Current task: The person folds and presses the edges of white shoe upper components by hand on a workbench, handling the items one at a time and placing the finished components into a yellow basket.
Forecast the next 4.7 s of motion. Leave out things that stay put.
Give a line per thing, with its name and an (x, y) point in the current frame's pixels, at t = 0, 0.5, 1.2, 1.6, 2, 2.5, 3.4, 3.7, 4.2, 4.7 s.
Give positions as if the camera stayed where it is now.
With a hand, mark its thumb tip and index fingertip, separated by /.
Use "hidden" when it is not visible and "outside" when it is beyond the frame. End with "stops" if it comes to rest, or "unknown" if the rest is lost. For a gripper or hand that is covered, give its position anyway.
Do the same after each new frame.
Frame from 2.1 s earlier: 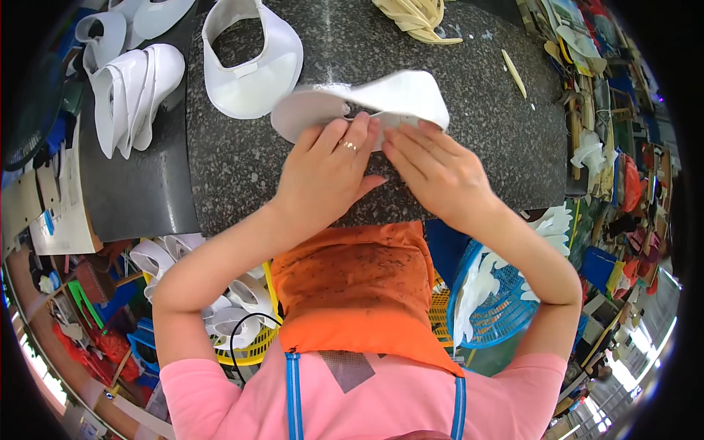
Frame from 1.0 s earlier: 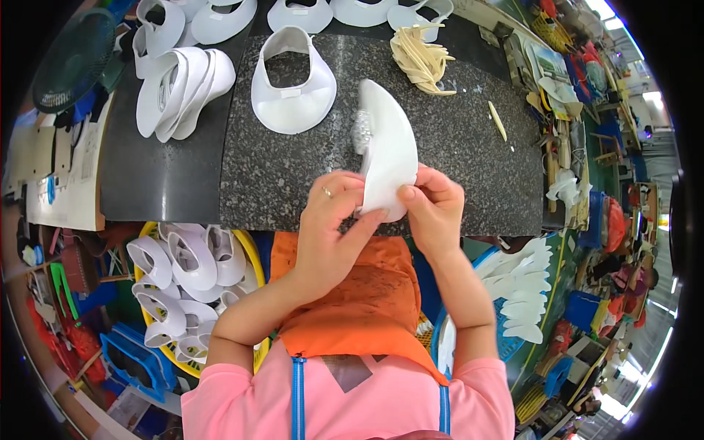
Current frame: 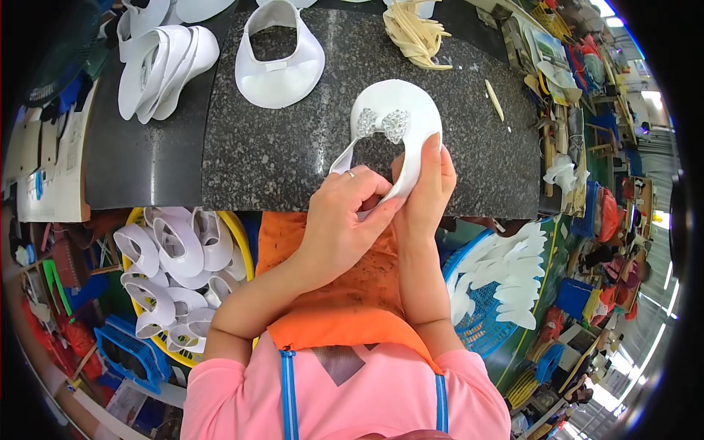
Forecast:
white shoe upper with glittery bow: (394, 137) (383, 127) (380, 173) (341, 122) (336, 132) (360, 147) (318, 184) (318, 142) (292, 159) (299, 134)
left hand: (401, 204)/(383, 199) (399, 213)/(391, 210) (333, 205)/(346, 191) (328, 175)/(331, 161) (326, 186)/(331, 175) (335, 173)/(355, 159) (259, 169)/(296, 162) (359, 208)/(364, 180) (325, 219)/(338, 199) (330, 197)/(340, 185)
right hand: (437, 131)/(413, 142) (421, 134)/(391, 140) (422, 105)/(400, 116) (350, 197)/(367, 192) (340, 217)/(361, 214) (361, 201)/(371, 202) (353, 199)/(363, 163) (392, 165)/(406, 125) (360, 133)/(347, 102) (369, 191)/(373, 185)

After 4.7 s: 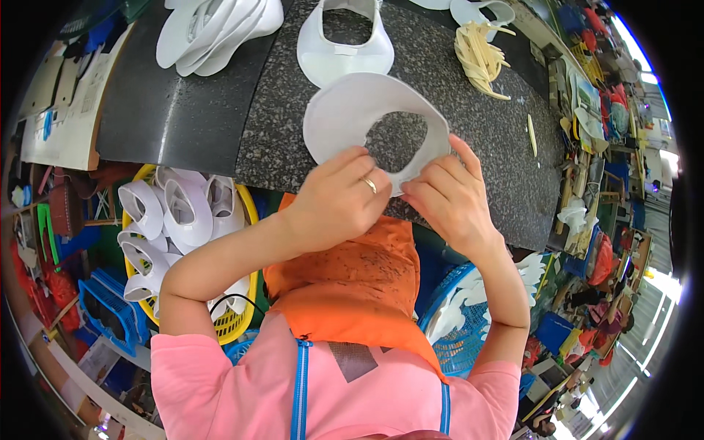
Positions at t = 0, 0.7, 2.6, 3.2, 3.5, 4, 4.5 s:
white shoe upper with glittery bow: (374, 130) (388, 134) (184, 34) stops
white shoe upper with glittery bow: (345, 40) (345, 40) (379, 99) (401, 143) (361, 143) (412, 176) (403, 171)
flat white reinforcement piece: hidden hidden hidden (453, 296) (474, 261) (506, 208) (420, 149)
left hand: (372, 196)/(385, 186) (384, 227)/(395, 208) (348, 146)/(366, 88) (312, 90)/(388, 110) (294, 140)/(299, 120) (430, 134)/(450, 110) (384, 121)/(394, 113)
right hand: (411, 198)/(417, 192) (447, 133)/(423, 133) (371, 163)/(381, 149) (465, 280)/(467, 280) (485, 260)/(486, 260) (533, 232)/(534, 218) (471, 146)/(452, 145)

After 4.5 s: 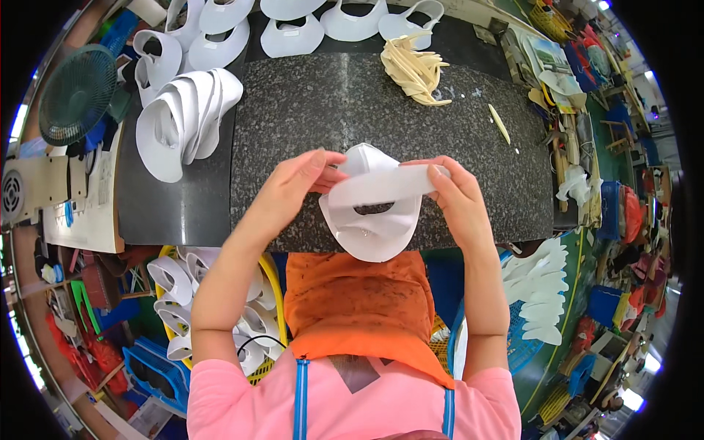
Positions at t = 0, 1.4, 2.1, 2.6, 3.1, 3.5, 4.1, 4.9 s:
white shoe upper with glittery bow: (371, 209) (372, 215) (380, 219) (412, 218) (367, 168) (325, 180) (355, 182) (319, 173)
flat white reinforcement piece: (381, 185) (367, 169) (376, 181) (407, 175) (359, 175) (331, 182) (354, 184) (356, 172)
slim beige strip: (499, 123) (499, 123) (499, 123) (499, 123) (499, 123) (499, 123) (499, 123) (515, 125)
left hand: (337, 172)/(347, 159) (335, 189)/(355, 158) (361, 200)/(372, 194) (387, 206)/(390, 193) (353, 208)/(379, 191) (357, 206)/(367, 203) (348, 206)/(343, 163) (352, 228)/(348, 205)
right hand: (428, 165)/(411, 170) (393, 180)/(382, 159) (397, 195)/(387, 184) (451, 219)/(446, 208) (451, 124)/(455, 108) (401, 161)/(399, 153) (381, 143)/(385, 142) (511, 121)/(507, 121)

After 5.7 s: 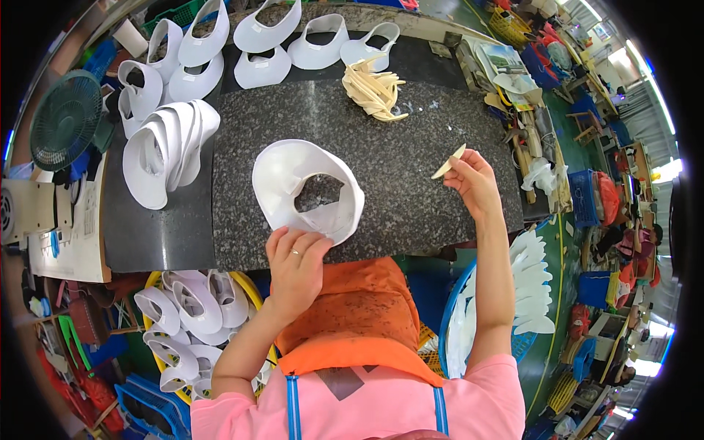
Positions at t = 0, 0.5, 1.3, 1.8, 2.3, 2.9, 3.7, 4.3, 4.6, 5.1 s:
white shoe upper with glittery bow: (306, 191) (344, 202) (350, 207) (357, 206) (368, 204) (383, 196) (390, 193) (359, 168) (379, 201) (371, 205)
flat white reinforcement piece: (341, 213) (364, 215) hidden hidden hidden hidden hidden hidden hidden hidden
slim beige strip: (449, 162) (480, 169) hidden hidden hidden (382, 215) (388, 219) hidden hidden hidden
left hand: (317, 249)/(328, 237) (354, 265)/(363, 243) (356, 274)/(362, 248) (365, 271)/(366, 248) (371, 266)/(365, 256) (373, 255)/(373, 231) (378, 254)/(377, 235) (374, 247)/(371, 227) (372, 256)/(373, 240) (358, 268)/(370, 240)
right hand: (453, 157)/(453, 155) (473, 171)/(477, 160) (369, 236)/(368, 228) (370, 231)/(368, 222) (383, 226)/(382, 217) (397, 213)/(401, 213) (409, 240)/(393, 215) (367, 207)/(363, 196) (387, 241)/(380, 231) (391, 245)/(385, 237)

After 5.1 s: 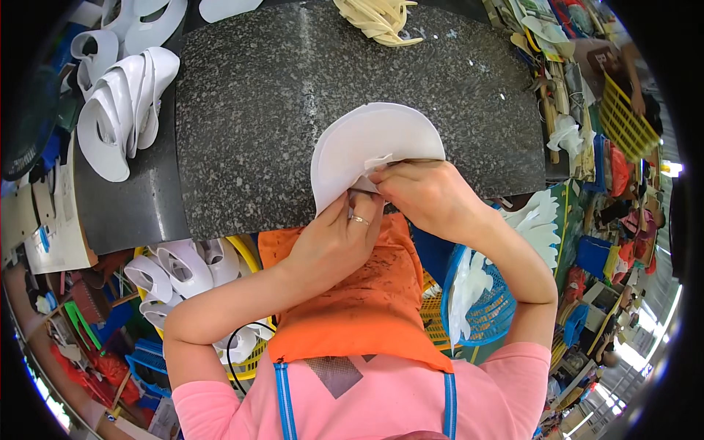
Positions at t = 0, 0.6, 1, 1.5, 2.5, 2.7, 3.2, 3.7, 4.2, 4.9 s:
white shoe upper with glittery bow: (372, 148) (370, 142) (360, 154) (315, 175) (294, 136) (297, 145) (333, 127) (325, 147) (327, 159) (332, 143)
left hand: (355, 224)/(371, 191) (323, 229)/(344, 200) (315, 233)/(337, 201) (290, 249)/(303, 220) (277, 209)/(291, 196) (265, 204)/(283, 185) (318, 200)/(340, 180) (313, 217)/(323, 194) (303, 226)/(317, 206) (306, 210)/(314, 191)
right hand: (396, 199)/(389, 190) (370, 190)/(367, 177) (375, 221)/(369, 204) (335, 205)/(329, 193) (312, 161)/(312, 158) (325, 190)/(321, 185) (341, 131)/(350, 110) (356, 196)/(337, 178) (357, 208)/(344, 193) (347, 199)/(340, 182)

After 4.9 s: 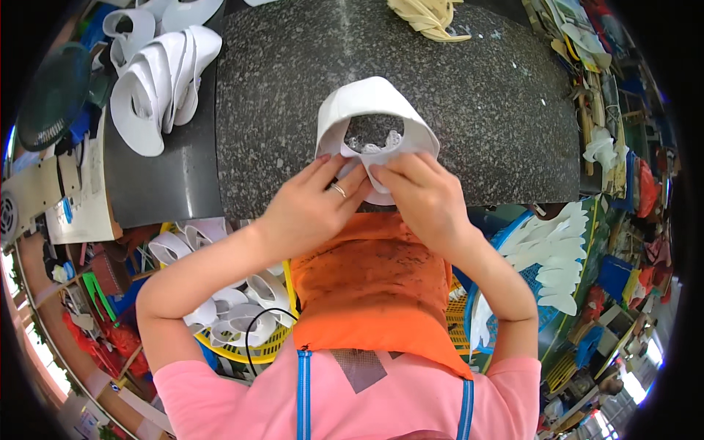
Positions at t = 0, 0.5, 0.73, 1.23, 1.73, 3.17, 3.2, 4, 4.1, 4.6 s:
white shoe upper with glittery bow: (376, 132) (375, 123) (373, 128) (374, 130) (352, 134) (321, 108) (320, 108) (318, 116) stops
left hand: (345, 198)/(355, 179) (337, 191)/(351, 174) (324, 188)/(336, 169) (316, 156)/(328, 131) (310, 162)/(316, 133) (272, 173)/(277, 158) (271, 172)/(276, 156) (273, 177)/(276, 157) (273, 178)/(283, 154) (272, 179)/(282, 161)
right hand: (388, 190)/(382, 172) (374, 180)/(365, 160) (373, 191)/(363, 169) (387, 173)/(374, 156) (348, 170)/(343, 154) (290, 144)/(295, 143) (290, 144)/(294, 144) (298, 146)/(295, 143) (298, 144)/(295, 140) (301, 155)/(296, 152)

